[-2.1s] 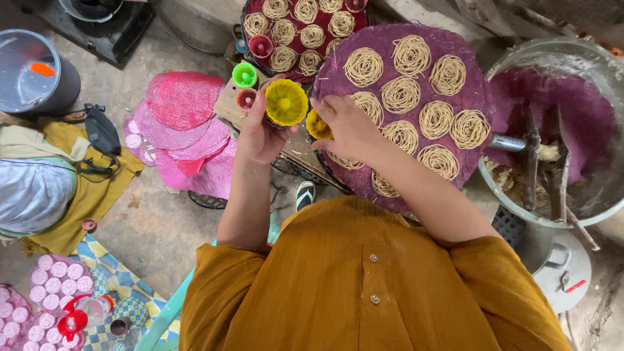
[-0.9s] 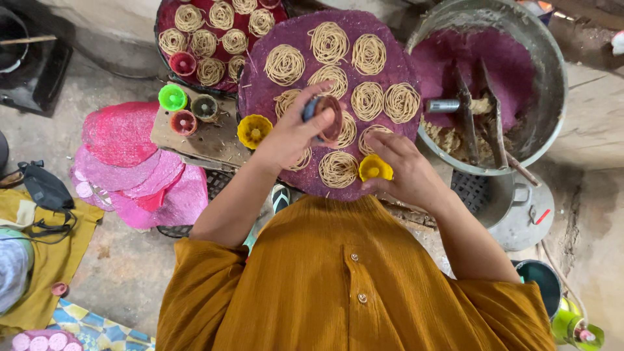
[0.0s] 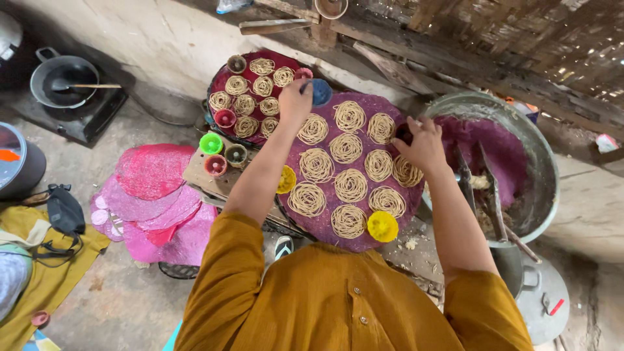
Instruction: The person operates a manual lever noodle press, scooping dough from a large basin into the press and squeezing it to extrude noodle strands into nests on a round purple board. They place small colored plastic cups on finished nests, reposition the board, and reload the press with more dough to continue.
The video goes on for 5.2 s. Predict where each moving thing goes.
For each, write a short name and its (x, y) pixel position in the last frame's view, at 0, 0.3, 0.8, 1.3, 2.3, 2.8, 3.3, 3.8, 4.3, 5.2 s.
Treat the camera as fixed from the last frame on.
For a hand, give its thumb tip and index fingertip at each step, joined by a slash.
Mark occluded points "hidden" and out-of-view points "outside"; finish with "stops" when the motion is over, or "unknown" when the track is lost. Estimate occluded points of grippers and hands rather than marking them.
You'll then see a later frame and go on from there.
round purple tray of noodle nests: (349, 171) (349, 171) (348, 170) (350, 167) (229, 33) (251, 80) (252, 89) (249, 93) (251, 98) (266, 111)
yellow plastic cup: (285, 179) (285, 179) (285, 179) (278, 179) (177, 84) (216, 108) (221, 116) (221, 120) (223, 127) (234, 131)
yellow plastic cup: (382, 226) (382, 226) (382, 226) (385, 223) (284, 55) (296, 94) (295, 103) (293, 110) (292, 114) (304, 118)
blue plastic cup: (318, 93) (327, 101) (324, 103) (324, 101) (249, 66) (214, 49) (219, 64) (217, 66) (217, 69) (225, 68)
dark red plastic cup: (404, 135) (408, 136) (408, 136) (410, 131) outside (275, 42) (277, 53) (276, 56) (276, 57) (288, 62)
left hand: (313, 76)/(311, 74) (324, 89)/(319, 87) (248, 136)/(250, 127) (289, 203)/(280, 181) (218, 99)/(196, 83) (246, 118)/(227, 105) (245, 122)/(227, 112) (240, 119)/(222, 125) (237, 116)/(218, 132) (250, 118)/(226, 133)
right hand: (390, 138)/(406, 110) (409, 154)/(426, 128) (436, 207)/(429, 198) (439, 198)/(423, 192) (493, 162)/(460, 151) (475, 197)/(460, 197) (515, 194)/(496, 185) (519, 188)/(488, 180) (510, 192)/(476, 183) (494, 206)/(478, 202)

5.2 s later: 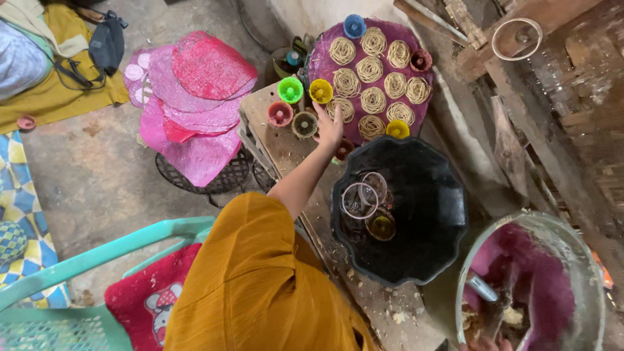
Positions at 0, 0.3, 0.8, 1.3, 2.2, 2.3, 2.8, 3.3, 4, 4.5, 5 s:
black woven lattice tray: (265, 175) (265, 175) (265, 175) (283, 188) (278, 186) (279, 184) (287, 188) (278, 186) (181, 191) (432, 175) (422, 203)
left hand: (343, 96)/(308, 90) (345, 110)/(314, 97) (284, 144)/(300, 147) (279, 179)/(279, 173) (285, 209)/(290, 206) (278, 206)/(281, 204) (283, 200)/(295, 191) (292, 208)/(293, 208) (106, 160)/(115, 150) (330, 108)/(342, 113) (355, 170)/(359, 155)
right hand: (504, 348)/(489, 330) (486, 336)/(475, 321) (361, 308)/(369, 299) (334, 261)/(347, 255) (326, 267)/(345, 258) (325, 262)/(344, 253) (328, 254)/(346, 248) (329, 264)/(346, 259) (325, 245)/(341, 238) (348, 261)/(357, 260) (436, 329)/(455, 322)

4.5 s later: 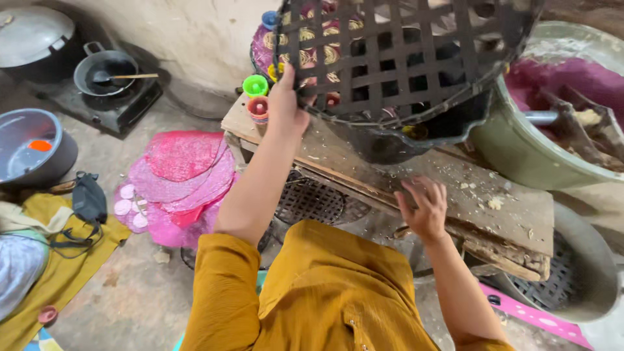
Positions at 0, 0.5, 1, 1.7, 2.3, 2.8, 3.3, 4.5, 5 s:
black woven lattice tray: (405, 49) (418, 86) (406, 112) (402, 94) (396, 70) (330, 53) stops
round pink-purple mesh mat: (180, 232) (180, 232) (180, 232) (196, 201) outside (374, 63) (408, 50) (436, 10) (436, 10)
wooden press handle with metal barrel: hidden hidden hidden hidden (556, 117) (556, 117) (556, 117) (495, 101) (484, 99)
wooden press handle with plunger: hidden hidden hidden hidden (593, 116) (593, 116) (593, 116) (569, 41) (568, 21)
left hand: (284, 62)/(297, 61) (342, 96)/(337, 92) (201, 175)/(197, 169) (228, 190)/(232, 182) (312, 30)/outside (420, 147)/(437, 127) (459, 146)/(465, 117) (452, 46)/(424, 36) outside
right hand: (402, 193)/(408, 184) (526, 164)/(536, 145) (356, 190)/(358, 173) (348, 195)/(350, 173) (376, 228)/(375, 212) (553, 207)/(556, 198) (565, 164)/(590, 167) (610, 125)/(619, 111) outside/(516, 127)

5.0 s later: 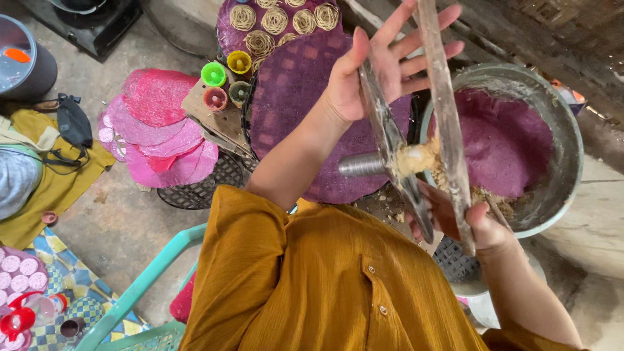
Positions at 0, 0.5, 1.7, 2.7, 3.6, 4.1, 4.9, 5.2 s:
wooden press handle with metal barrel: (392, 156) (405, 153) (385, 166) (350, 143) (328, 135) (340, 144) (302, 118) (288, 126)
wooden press handle with plunger: (447, 132) (441, 136) (415, 155) (368, 122) (355, 121) (368, 146) (324, 107) (310, 116)
left hand: (357, 40)/(418, 2) (352, 23)/(396, 21) (317, 38)/(353, 59) (260, 22)/(301, 14) (212, 29)/(257, 10) (261, 55)/(303, 38) (182, 39)/(215, 11) (146, 38)/(182, 17)
right hand: (487, 210)/(408, 186) (482, 181)/(427, 186) (459, 216)/(447, 220) (420, 166)/(401, 188) (415, 169)/(411, 179) (421, 185)/(408, 184) (375, 125)/(376, 139) (370, 135)/(368, 130)

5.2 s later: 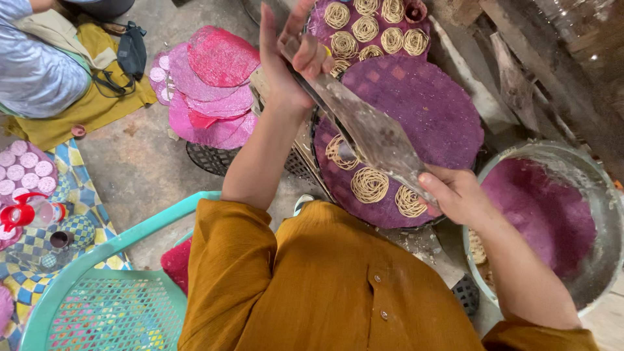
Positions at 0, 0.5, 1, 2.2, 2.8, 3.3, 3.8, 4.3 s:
wooden press handle with metal barrel: (346, 135) (340, 144) (358, 120) (519, 239) (576, 160) (534, 141) (541, 121) (525, 118)
wooden press handle with plunger: (375, 135) (366, 143) (383, 126) outside outside (609, 232) (623, 210) (611, 205)
purple dough-cover cloth: (536, 213) (536, 213) (536, 213) (536, 213) (536, 213) (536, 213) (536, 213) (542, 225)
wooden dough spatula: hidden hidden hidden (548, 330) (498, 292) (534, 307) (575, 349) (575, 349)
left hand: (265, 13)/(307, 7) (250, 32)/(296, 28) (301, 11)/(352, 7) (505, 229)/(505, 217) (584, 202)/(607, 189) (541, 184)/(576, 159) (557, 163)/(574, 131) (543, 157)/(568, 129)
right hand: (425, 173)/(421, 166) (410, 180)/(409, 169) (423, 168)/(417, 165) outside (482, 284)/(508, 284) (524, 322)/(521, 326) (479, 272)/(491, 256) (490, 249)/(499, 249)

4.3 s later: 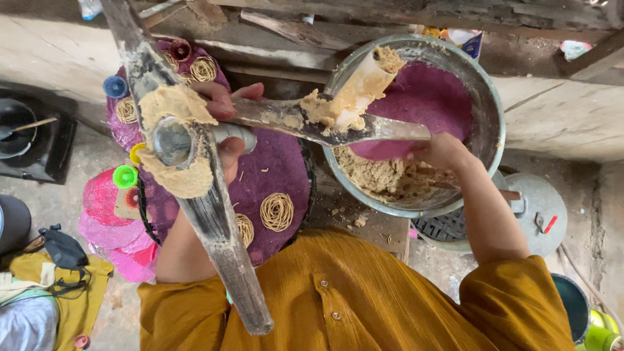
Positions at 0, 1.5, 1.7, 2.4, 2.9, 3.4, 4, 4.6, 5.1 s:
wooden press handle with metal barrel: (175, 143) (225, 151) (229, 149) (235, 153) (229, 162) (224, 165) (269, 168) (311, 124) (306, 140)
wooden press handle with plunger: (330, 121) (342, 134) (343, 132) (352, 138) (349, 147) (347, 149) (337, 166) (357, 180) (344, 197)
purple dough-cover cloth: (414, 107) (406, 88) (401, 97) (406, 100) (404, 99) (410, 96) (403, 110) stops
wooden dough spatula: (507, 195) (507, 195) (507, 195) (507, 195) (507, 195) (507, 195) (494, 199) (451, 172) (454, 180)
left hand: (243, 140)/(223, 113) (277, 154)/(262, 133) (281, 154)/(265, 130) (285, 158)/(274, 135) (281, 163)/(271, 143) (276, 166)/(262, 144) (302, 179)/(290, 149) (328, 152)/(322, 122) (319, 169)/(316, 138)
right hand: (412, 151)/(422, 142) (393, 75)/(402, 60) (384, 94)/(388, 77) (370, 95)/(386, 70) (390, 85)/(405, 76) (359, 84)/(365, 80) (456, 184)/(460, 185) (423, 161)/(417, 160) (413, 171)/(414, 168)

